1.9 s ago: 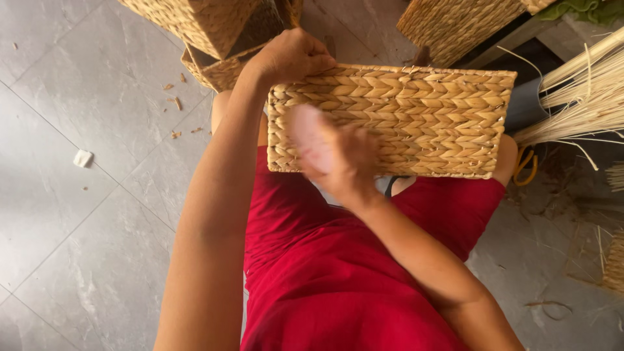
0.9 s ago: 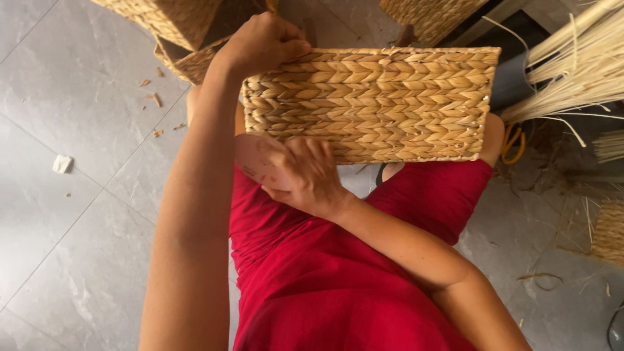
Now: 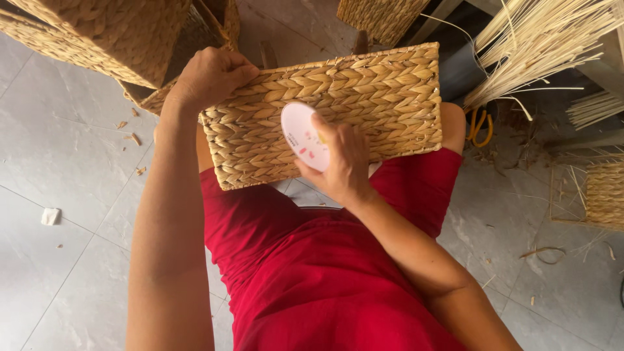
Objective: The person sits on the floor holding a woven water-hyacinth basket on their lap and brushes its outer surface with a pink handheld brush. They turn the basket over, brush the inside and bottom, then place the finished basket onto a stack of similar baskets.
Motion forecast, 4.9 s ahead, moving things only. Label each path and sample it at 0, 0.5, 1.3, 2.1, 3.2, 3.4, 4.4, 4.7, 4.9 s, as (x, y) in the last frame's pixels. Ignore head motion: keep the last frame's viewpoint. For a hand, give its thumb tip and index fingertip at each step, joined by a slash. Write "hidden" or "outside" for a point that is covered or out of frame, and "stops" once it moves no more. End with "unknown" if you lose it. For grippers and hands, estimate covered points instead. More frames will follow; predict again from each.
rectangular woven water-hyacinth basket: (326, 115) (312, 117) (314, 116) (322, 117) (342, 149) (376, 142) (357, 162) (348, 166) (351, 174)
pink oval handheld brush: (308, 137) (409, 102) (428, 123) (445, 107) (519, 136) (548, 134) (293, 206) (472, 148) (479, 154)
left hand: (255, 74)/(254, 73) (246, 74)/(242, 73) (244, 71)/(241, 71) (250, 66)/(245, 67) (432, 77)/(418, 67) (417, 46)/(394, 61) (281, 86)/(273, 112) (274, 91)/(273, 117) (277, 91)/(276, 117)
right hand: (301, 158)/(326, 120) (387, 118)/(429, 93) (406, 136)/(450, 114) (424, 123)/(466, 101) (525, 149)/(524, 127) (561, 149)/(550, 115) (279, 234)/(309, 173) (437, 168)/(502, 143) (455, 164)/(511, 148)

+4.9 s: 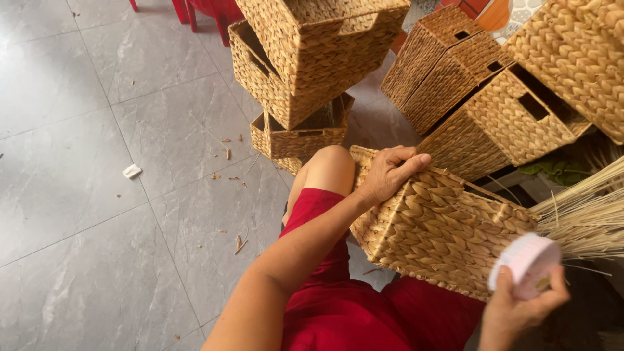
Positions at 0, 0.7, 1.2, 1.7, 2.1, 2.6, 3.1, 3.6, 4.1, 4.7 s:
pink oval handheld brush: (526, 266) (484, 228) (479, 231) (465, 222) (529, 250) (387, 237) (528, 281) (420, 248) (464, 256) (403, 237)
left hand: (426, 155)/(407, 171) (420, 154)/(402, 168) (417, 153)/(399, 166) (419, 151)/(403, 166) (418, 151)/(400, 164) (416, 153)/(400, 166) (423, 147)/(405, 163) (420, 143)/(412, 160) stops
right hand: (504, 267)/(552, 271) (458, 236)/(511, 228) (452, 239)/(501, 231) (438, 230)/(488, 217) (501, 251)/(555, 257) (365, 257)/(412, 224) (499, 281)/(554, 284) (395, 259)/(445, 241) (438, 267)/(492, 258) (383, 256)/(428, 230)

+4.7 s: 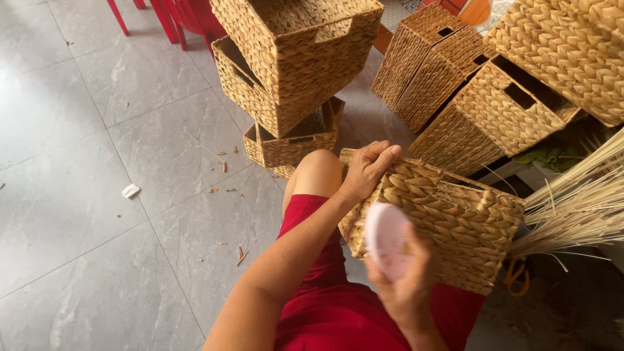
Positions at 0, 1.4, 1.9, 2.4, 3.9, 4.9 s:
rectangular woven water-hyacinth basket: (431, 218) (435, 203) (443, 212) (457, 211) (462, 204) (432, 208)
pink oval handheld brush: (389, 241) (511, 224) (399, 211) (528, 241) (526, 239) (491, 235)
left hand: (396, 147)/(383, 163) (401, 145)/(390, 160) (396, 145)/(383, 160) (404, 149)/(391, 162) (442, 155)/(438, 150) (410, 157)/(394, 166)
right hand: (371, 262)/(413, 232) (484, 227)/(535, 222) (378, 225)/(423, 200) (500, 249)/(556, 244) (502, 246)/(550, 247) (464, 244)/(513, 238)

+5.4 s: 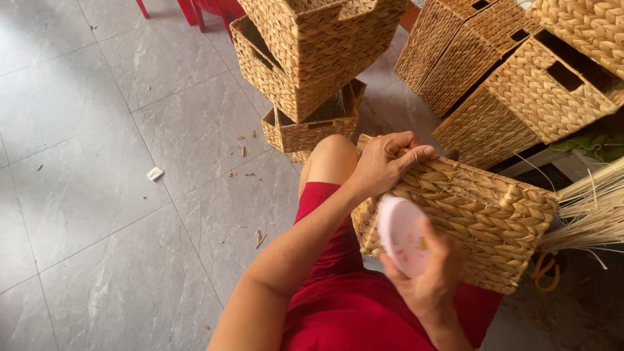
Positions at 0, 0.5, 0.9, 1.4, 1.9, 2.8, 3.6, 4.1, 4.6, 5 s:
rectangular woven water-hyacinth basket: (452, 216) (451, 220) (448, 204) (448, 204) (448, 204) (455, 197) (457, 185) (452, 187) stops
pink oval handheld brush: (406, 236) (546, 271) (551, 270) (538, 268) (543, 258) (544, 257) (478, 222) (471, 224) (478, 227) (478, 225)
left hand: (430, 149)/(410, 159) (436, 150)/(421, 158) (351, 189)/(344, 177) (330, 184)/(325, 180) (333, 149)/(331, 146) (431, 111)/(426, 128) (430, 123)/(435, 97) unknown
right hand: (382, 252)/(427, 223) (515, 277)/(578, 278) (527, 272)/(581, 279) (513, 275)/(564, 277) (516, 261)/(570, 265) (517, 260)/(572, 265) (444, 232)/(504, 215) (442, 235)/(502, 221) (447, 234)/(508, 223) (449, 233)/(508, 220)

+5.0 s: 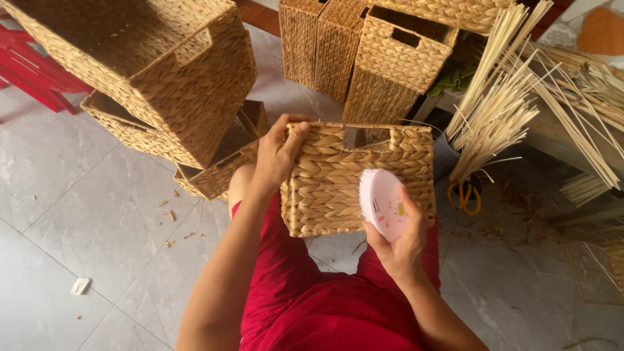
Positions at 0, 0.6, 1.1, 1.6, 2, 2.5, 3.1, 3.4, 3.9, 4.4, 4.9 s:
pink oval handheld brush: (384, 205) (316, 224) (425, 203) (348, 209) (421, 191) (383, 177) (367, 185) (343, 195) (440, 202) (312, 240) (456, 213)
left hand: (305, 126)/(300, 120) (294, 123)/(297, 137) (304, 126)/(296, 140) (294, 131)/(286, 152) (301, 132)/(294, 153) (296, 134)/(290, 153) (298, 132)/(292, 148) (296, 133)/(292, 147) (302, 132)/(298, 145) (294, 132)/(291, 146) (306, 127)/(290, 97)
right hand: (366, 222)/(403, 190) (306, 245)/(328, 202) (404, 218)/(445, 194) (337, 229)/(366, 196) (401, 208)/(441, 185) (373, 200)/(407, 168) (348, 203)/(384, 168) (329, 218)/(359, 183) (417, 215)/(459, 198) (305, 264)/(325, 222) (441, 226)/(477, 208)

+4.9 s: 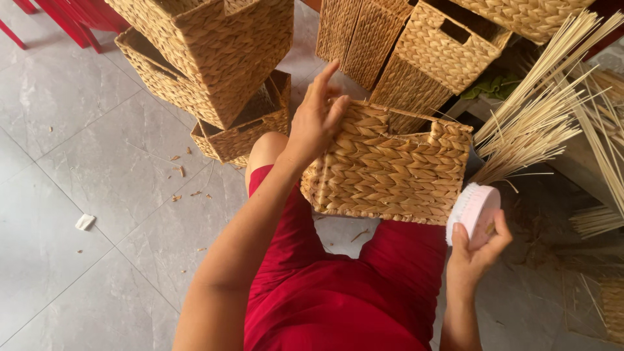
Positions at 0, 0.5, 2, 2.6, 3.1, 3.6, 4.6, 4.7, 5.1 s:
rectangular woven water-hyacinth basket: (388, 163) (383, 166) (360, 153) (356, 149) stops
pink oval handheld brush: (474, 216) (467, 219) (465, 153) (325, 127) (440, 131) (302, 142) (357, 171) (401, 170) (361, 184)
left hand: (343, 100)/(333, 66) (410, 120)/(391, 121) (265, 109)/(279, 103) (276, 101)/(283, 96) stops
right hand: (455, 226)/(497, 214) (462, 231)/(487, 215) (469, 163)/(468, 154) (318, 144)/(349, 118) (424, 140)/(465, 127) (293, 159)/(322, 126) (351, 183)/(372, 155) (389, 181)/(424, 160) (349, 199)/(379, 174)

